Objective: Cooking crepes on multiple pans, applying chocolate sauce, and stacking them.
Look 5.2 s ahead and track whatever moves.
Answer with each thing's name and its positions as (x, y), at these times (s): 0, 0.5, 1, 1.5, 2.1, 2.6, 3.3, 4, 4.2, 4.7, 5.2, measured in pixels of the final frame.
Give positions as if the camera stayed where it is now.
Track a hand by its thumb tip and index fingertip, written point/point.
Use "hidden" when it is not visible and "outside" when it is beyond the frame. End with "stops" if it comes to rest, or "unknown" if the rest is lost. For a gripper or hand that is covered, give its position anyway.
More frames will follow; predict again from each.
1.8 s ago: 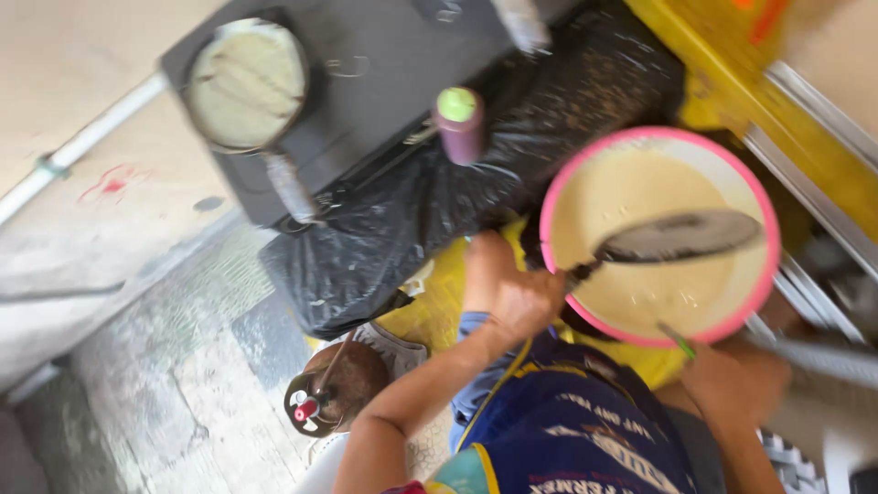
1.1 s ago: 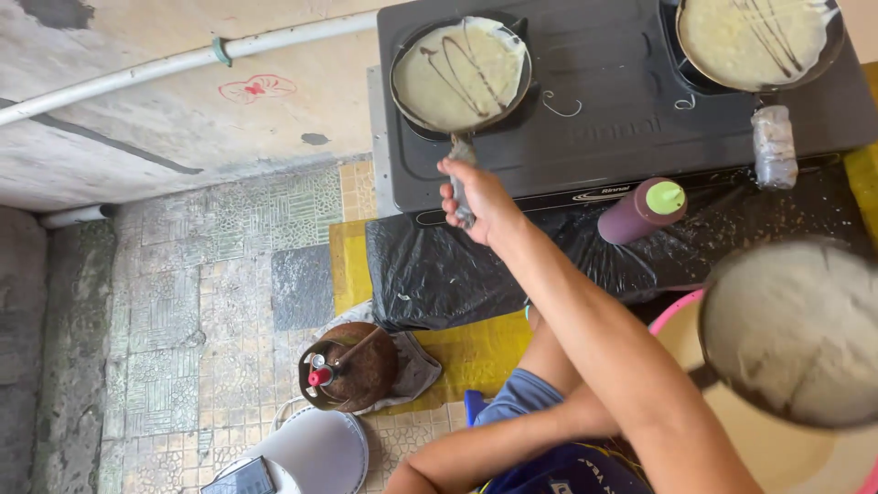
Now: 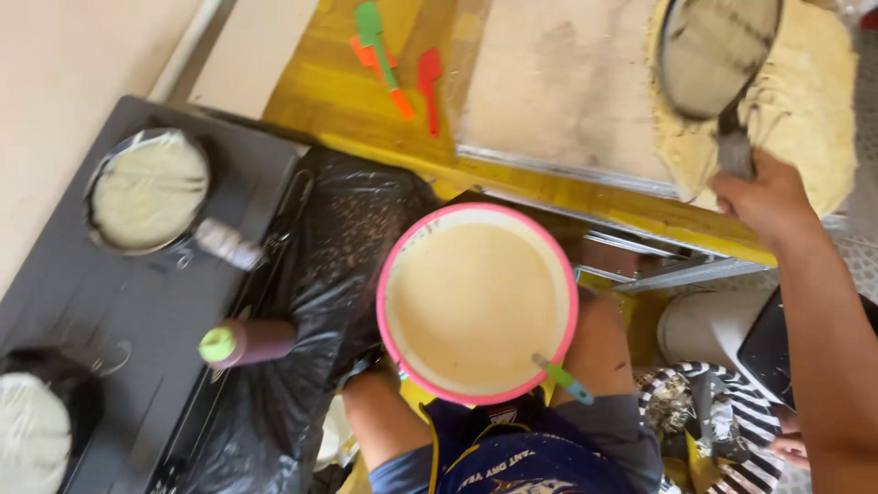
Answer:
black crepe pan with wrapped handle: (719, 49) (727, 40) (681, 16) (129, 428) (177, 491) (464, 361) (428, 358) (306, 413) (404, 355) (444, 314) (427, 315)
ladle with green handle: (554, 372) (554, 372) (554, 372) (554, 372) (554, 372) (554, 372) (554, 372) (554, 361) (554, 358) (585, 325) (500, 346)
chocolate sauce squeeze bottle with green cap: (250, 342) (250, 342) (250, 342) (273, 324) (301, 302) (495, 330) (532, 313) (257, 348) stops
right hand: (715, 183)/(724, 164) (770, 142)/(791, 81) (746, 89)/(770, 19) (349, 427)/(329, 448) (300, 326)/(302, 300) (503, 371)/(513, 323) (484, 330)/(518, 285) (456, 369)/(444, 337) (576, 349)/(588, 361) (666, 325)/(652, 305) (600, 351)/(571, 332)

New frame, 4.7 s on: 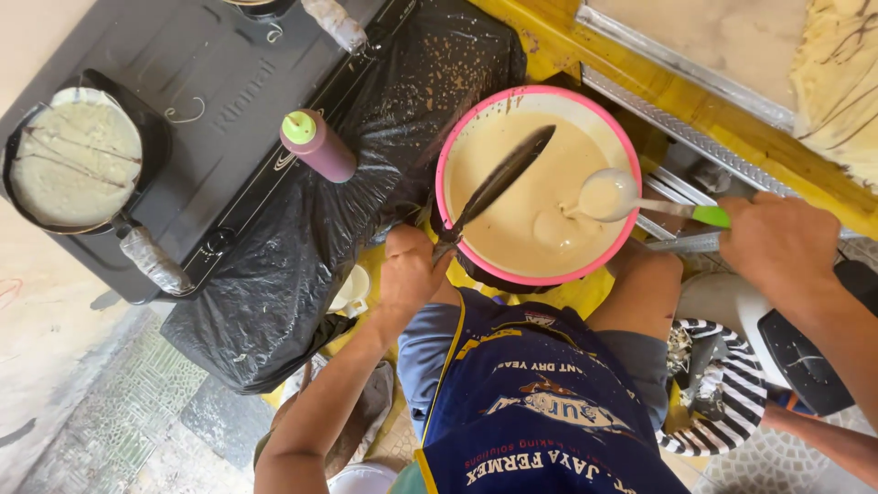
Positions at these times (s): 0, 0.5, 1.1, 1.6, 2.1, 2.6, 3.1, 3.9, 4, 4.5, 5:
black crepe pan with wrapped handle: (505, 176) (499, 158) (497, 144) (558, 201) (571, 189) (553, 182) (546, 182) (558, 187) (550, 179) (540, 161) (522, 142)
black crepe pan with wrapped handle: (255, 4) (255, 4) (255, 4) (255, 4) (255, 4) (255, 4) (255, 4) (255, 4) (255, 4) (255, 4) outside
ladle with green handle: (656, 206) (581, 183) (581, 178) (611, 188) (626, 194) (640, 196) (602, 243) (586, 270) (589, 270) hidden hidden
crepe with chocolate stripes: hidden hidden hidden (557, 205) (571, 193) (553, 184) hidden hidden hidden hidden (522, 142)
left hand: (454, 255)/(425, 261) (461, 225)/(454, 258) (501, 255)/(507, 273) (520, 269)/(506, 294) (518, 286)/(509, 304) (506, 281)/(497, 299) (463, 262)/(438, 268) (470, 262)/(467, 268) (473, 262)/(467, 267) (491, 253)/(473, 256) (496, 227)/(491, 249)
right hand: (735, 229)/(725, 211) (668, 226)/(649, 198) (676, 231)/(656, 205) (668, 247)/(675, 215) (694, 257)/(701, 224) (695, 258)/(709, 233) (643, 275)/(637, 263) (593, 281)/(596, 263) (592, 275)/(601, 259) (532, 253)/(525, 238) (321, 1)/(341, 15)

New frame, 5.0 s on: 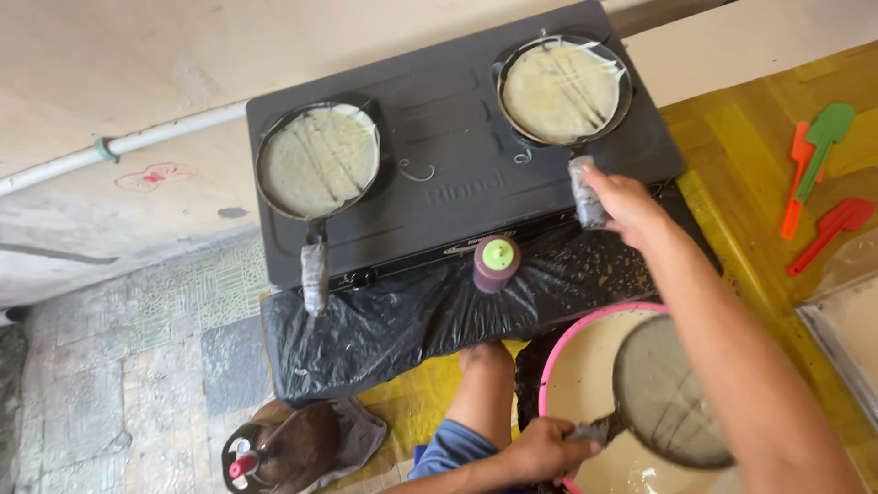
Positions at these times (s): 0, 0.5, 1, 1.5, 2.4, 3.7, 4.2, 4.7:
black crepe pan with wrapped handle: (679, 391) (566, 91) (551, 82) stops
black crepe pan with wrapped handle: (564, 91) (844, 117) outside outside (792, 280) hidden hidden (612, 240)
crepe with chocolate stripes: (561, 91) (841, 118) outside outside outside outside outside outside
crepe with chocolate stripes: (679, 391) (566, 90) (553, 82) stops
left hand: (598, 443)/(579, 456) (579, 174)/(578, 193) (559, 208)/(590, 241) (549, 384)/(555, 402) outside/(761, 435) unknown
right hand: (585, 168)/(587, 178) (865, 324)/(809, 277) outside outside (802, 456)/(721, 450) outside outside outside

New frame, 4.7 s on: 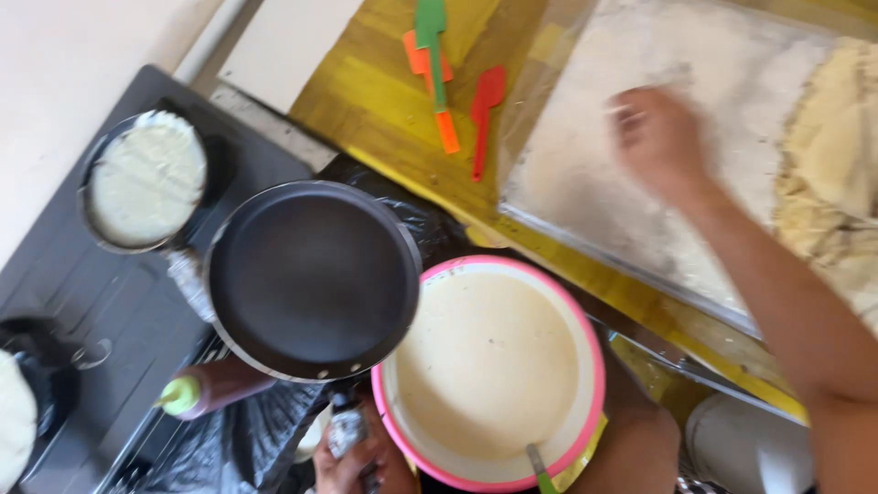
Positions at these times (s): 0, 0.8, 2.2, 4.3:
black crepe pan with wrapped handle: (313, 281) (427, 365) outside (118, 327)
red spatula: (484, 117) (544, 254) outside hidden
left hand: (377, 440)/(368, 415) outside outside (150, 420)/(182, 421)
right hand: (630, 113)/(624, 104) (548, 320)/(552, 290) outside (299, 310)/(308, 323)

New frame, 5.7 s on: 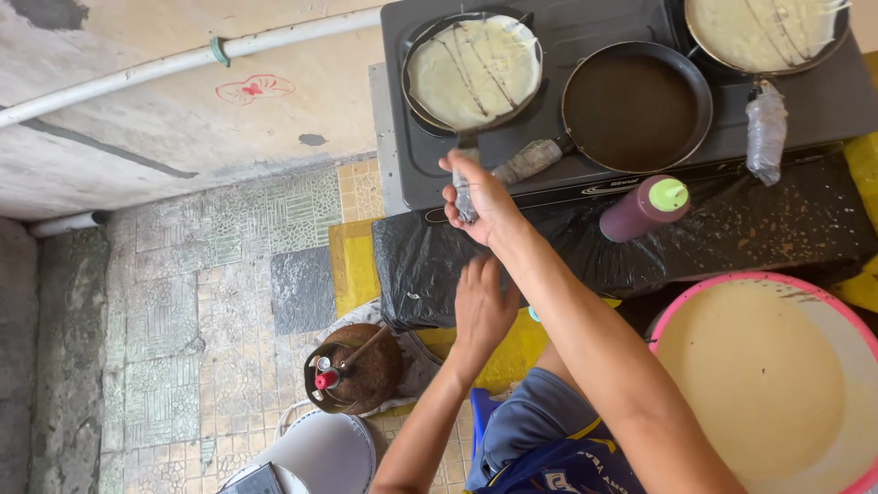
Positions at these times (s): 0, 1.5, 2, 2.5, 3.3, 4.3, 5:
black crepe pan with wrapped handle: (473, 73) outside outside outside (818, 115) outside outside
crepe with chocolate stripes: (473, 71) hidden outside hidden hidden hidden hidden
right hand: (456, 152)/(441, 167) outside outside outside outside unknown

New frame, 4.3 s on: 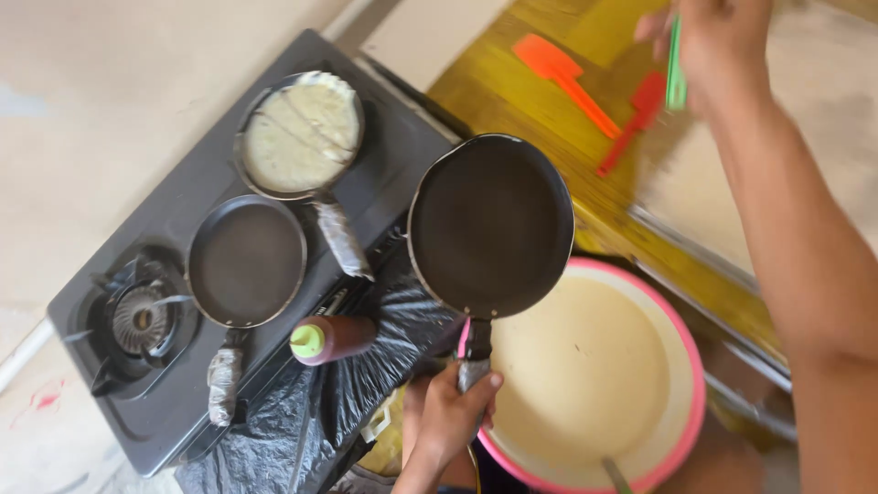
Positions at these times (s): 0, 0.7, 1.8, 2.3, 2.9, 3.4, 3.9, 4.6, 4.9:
black crepe pan with wrapped handle: (491, 226) outside outside (451, 254) (127, 314) stops
black crepe pan with wrapped handle: (300, 134) (300, 134) (300, 134) (300, 134) (300, 134) (300, 134) (300, 134) (313, 121) (513, 152)
green spatula: hidden outside outside outside (737, 394) (592, 167) (578, 127) stops
crepe with chocolate stripes: (302, 133) (302, 133) (302, 133) (302, 133) (302, 133) (302, 133) (302, 133) (315, 119) (511, 150)
left hand: (498, 379)/(493, 388) outside outside (418, 483)/(416, 471) (152, 396)/(175, 407) outside (450, 429)/(421, 401) (443, 416)/(432, 390) (442, 412)/(431, 388)

